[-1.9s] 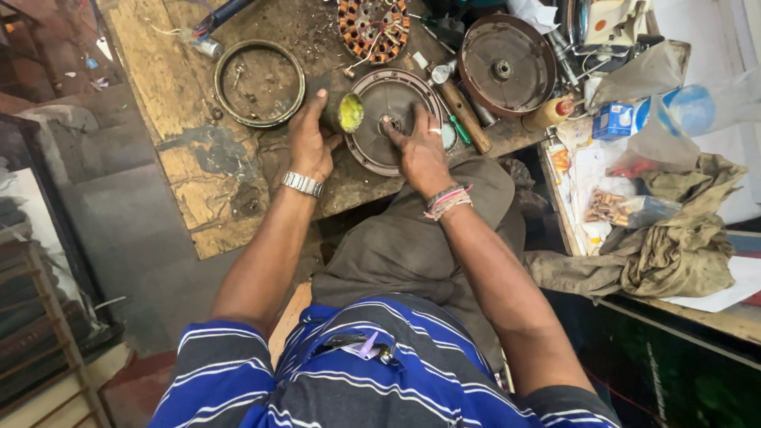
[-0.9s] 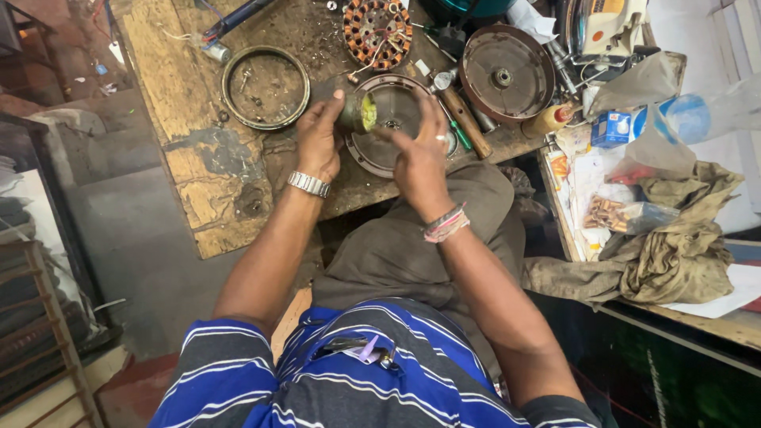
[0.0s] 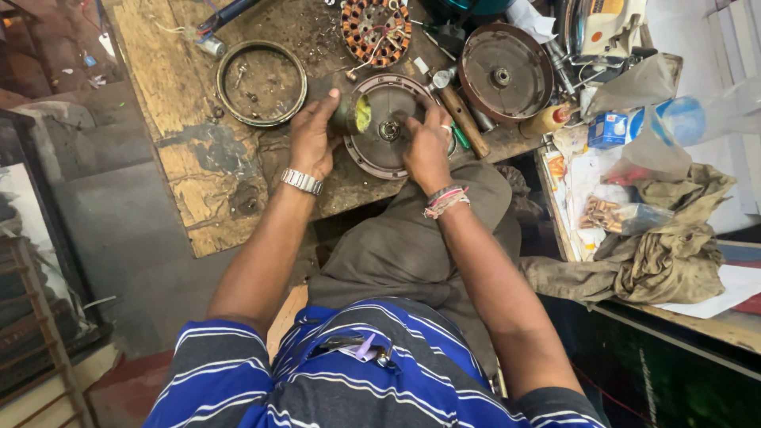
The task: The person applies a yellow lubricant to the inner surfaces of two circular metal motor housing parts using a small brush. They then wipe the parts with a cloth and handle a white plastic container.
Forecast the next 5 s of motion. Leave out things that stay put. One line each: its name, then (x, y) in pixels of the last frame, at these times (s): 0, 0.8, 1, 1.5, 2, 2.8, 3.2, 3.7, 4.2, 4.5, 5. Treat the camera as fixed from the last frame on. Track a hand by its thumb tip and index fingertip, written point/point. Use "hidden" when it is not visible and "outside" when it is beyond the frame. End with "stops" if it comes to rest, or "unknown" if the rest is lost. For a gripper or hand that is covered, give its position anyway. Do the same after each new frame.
shallow round motor cover with pinkish rim: (390, 126) (392, 125) (393, 125) (391, 126) (392, 127) (393, 112) stops
right hand: (409, 141)/(401, 120) (408, 154)/(386, 128) (405, 156)/(385, 138) (407, 135)/(400, 123) (401, 143)/(400, 119) (398, 138)/(401, 105) (401, 129)/(404, 99) (410, 137)/(395, 109) (403, 144)/(386, 131) (417, 131)/(414, 111) (412, 142)/(391, 114)

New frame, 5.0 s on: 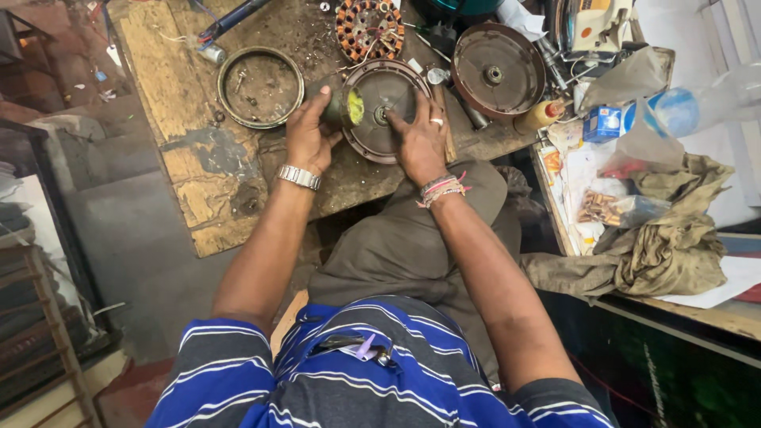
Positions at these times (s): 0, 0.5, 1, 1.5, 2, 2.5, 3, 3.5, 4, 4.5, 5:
small green jar of yellow grease: (345, 107) (345, 106) (358, 107) (360, 108) (365, 104) (365, 89) (370, 95) (340, 97) (342, 108) stops
left hand: (324, 93)/(327, 98) (327, 94)/(327, 99) (344, 95)/(338, 92) (340, 97)/(341, 96) (339, 101)/(345, 99) (331, 83)/(347, 75) (342, 81)/(352, 76) (313, 83)/(320, 80) (321, 94)/(325, 101) stops
right hand: (407, 141)/(386, 115) (423, 132)/(409, 103) (393, 151)/(378, 103) (396, 165)/(378, 106) (374, 173)/(383, 103) (418, 164)/(399, 118) (417, 137)/(383, 104) (413, 142)/(402, 111) (409, 132)/(391, 111) (402, 133)/(396, 103) (404, 148)/(377, 127)

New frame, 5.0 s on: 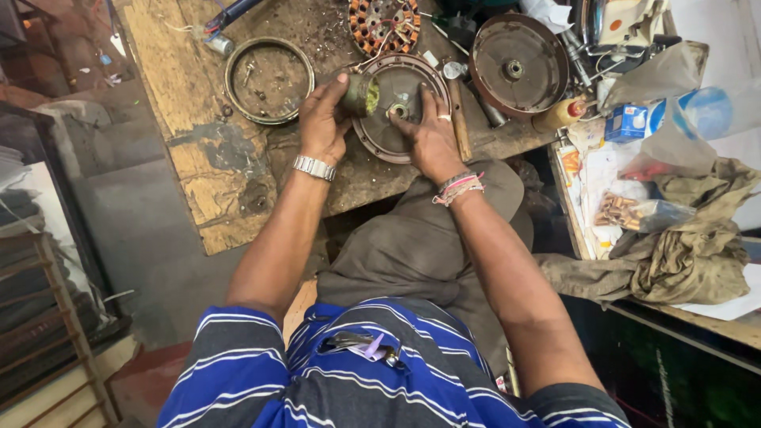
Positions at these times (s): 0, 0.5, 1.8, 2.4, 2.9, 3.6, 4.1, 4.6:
right hand: (416, 141)/(390, 118) (420, 120)/(411, 105) (418, 142)/(399, 120) (419, 130)/(399, 107) (430, 128)/(414, 103) (407, 153)/(394, 98) (382, 170)/(379, 114) (433, 140)/(409, 111)

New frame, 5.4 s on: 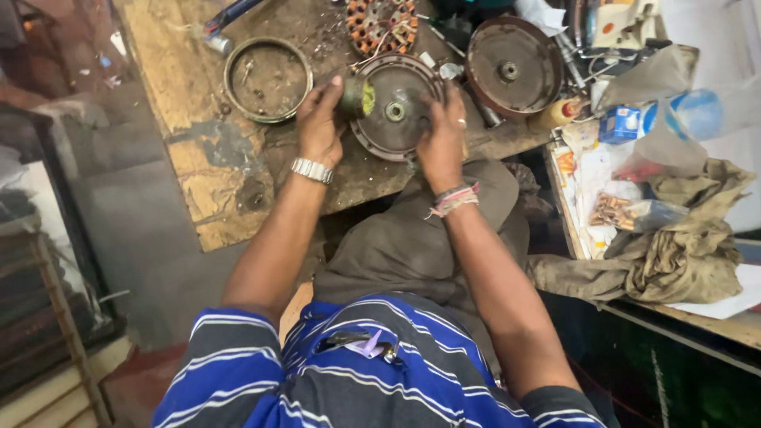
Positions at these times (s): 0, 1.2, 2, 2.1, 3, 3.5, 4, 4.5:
small green jar of yellow grease: (356, 96) (350, 92) (328, 101) (333, 102) (389, 111) (410, 133) (414, 143) (637, 87)
small round grey-green jar lid: (422, 156) (422, 156) (422, 156) (422, 156) (439, 136) (430, 134) (436, 146) (643, 89)
left hand: (334, 83)/(337, 84) (322, 77)/(328, 78) (298, 93)/(319, 96) (302, 93)/(323, 94) (362, 107)/(370, 102) (394, 121)/(395, 114) (399, 123)/(409, 123) (352, 110)/(325, 78)
right hand: (427, 129)/(421, 93) (453, 143)/(440, 111) (443, 156)/(448, 120) (435, 159)/(439, 117) (426, 163)/(463, 95) (421, 161)/(452, 80) (421, 168)/(448, 93) (614, 110)/(695, 43)

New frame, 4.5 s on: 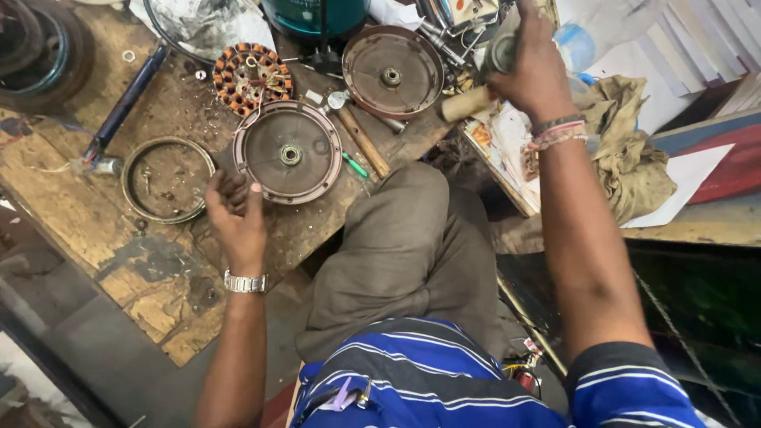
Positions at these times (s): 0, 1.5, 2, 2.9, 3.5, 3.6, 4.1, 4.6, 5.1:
small green jar of yellow grease: (499, 55) hidden (476, 76) stops
small round grey-green jar lid: (505, 53) hidden (479, 73) stops
shallow round motor cover with pinkish rim: (288, 153) (288, 153) (288, 153) (288, 153) (288, 153) (288, 153) (288, 153) (309, 154) (311, 157)
stained khaki cloth rag: (624, 152) (624, 152) (631, 156) (406, 195) (378, 254) (397, 247) (390, 257) stops
left hand: (258, 188)/(223, 171) (308, 211)/(278, 189) (346, 223)/(321, 195) (381, 230)/(380, 205) (370, 264)/(384, 221) (359, 276)/(374, 227) (261, 175)/(227, 160) (281, 177)/(265, 167) (310, 178)/(301, 159)
right hand: (490, 82)/(523, 0) (460, 114)/(454, 96) (645, 197)/(708, 164) (401, 254)/(414, 214) (433, 263)/(412, 238) (461, 256)/(443, 240) (342, 143)/(340, 129) (328, 148)/(333, 138) (323, 160)/(321, 149)

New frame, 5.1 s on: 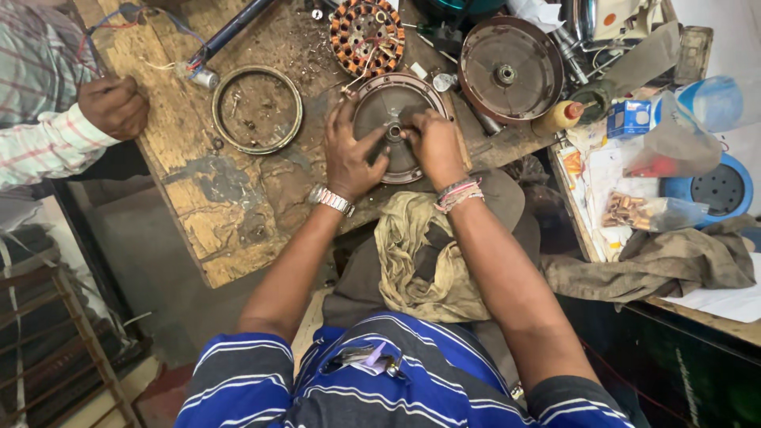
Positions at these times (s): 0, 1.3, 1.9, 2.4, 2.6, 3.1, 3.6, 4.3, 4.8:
left hand: (385, 150)/(385, 127) (389, 160)/(390, 134) (390, 154)/(384, 143) (389, 161)/(385, 146) (389, 161)/(387, 129) (391, 160)/(389, 142) (396, 157)/(394, 139) (392, 154)/(391, 139) (369, 147)/(325, 109)
right hand: (405, 136)/(407, 124) (410, 141)/(400, 136) (407, 123)/(406, 115) (409, 115)/(417, 110) (410, 121)/(405, 114) (407, 113)/(421, 106) (409, 127)/(411, 116) (411, 122)/(414, 110) (442, 147)/(455, 120)

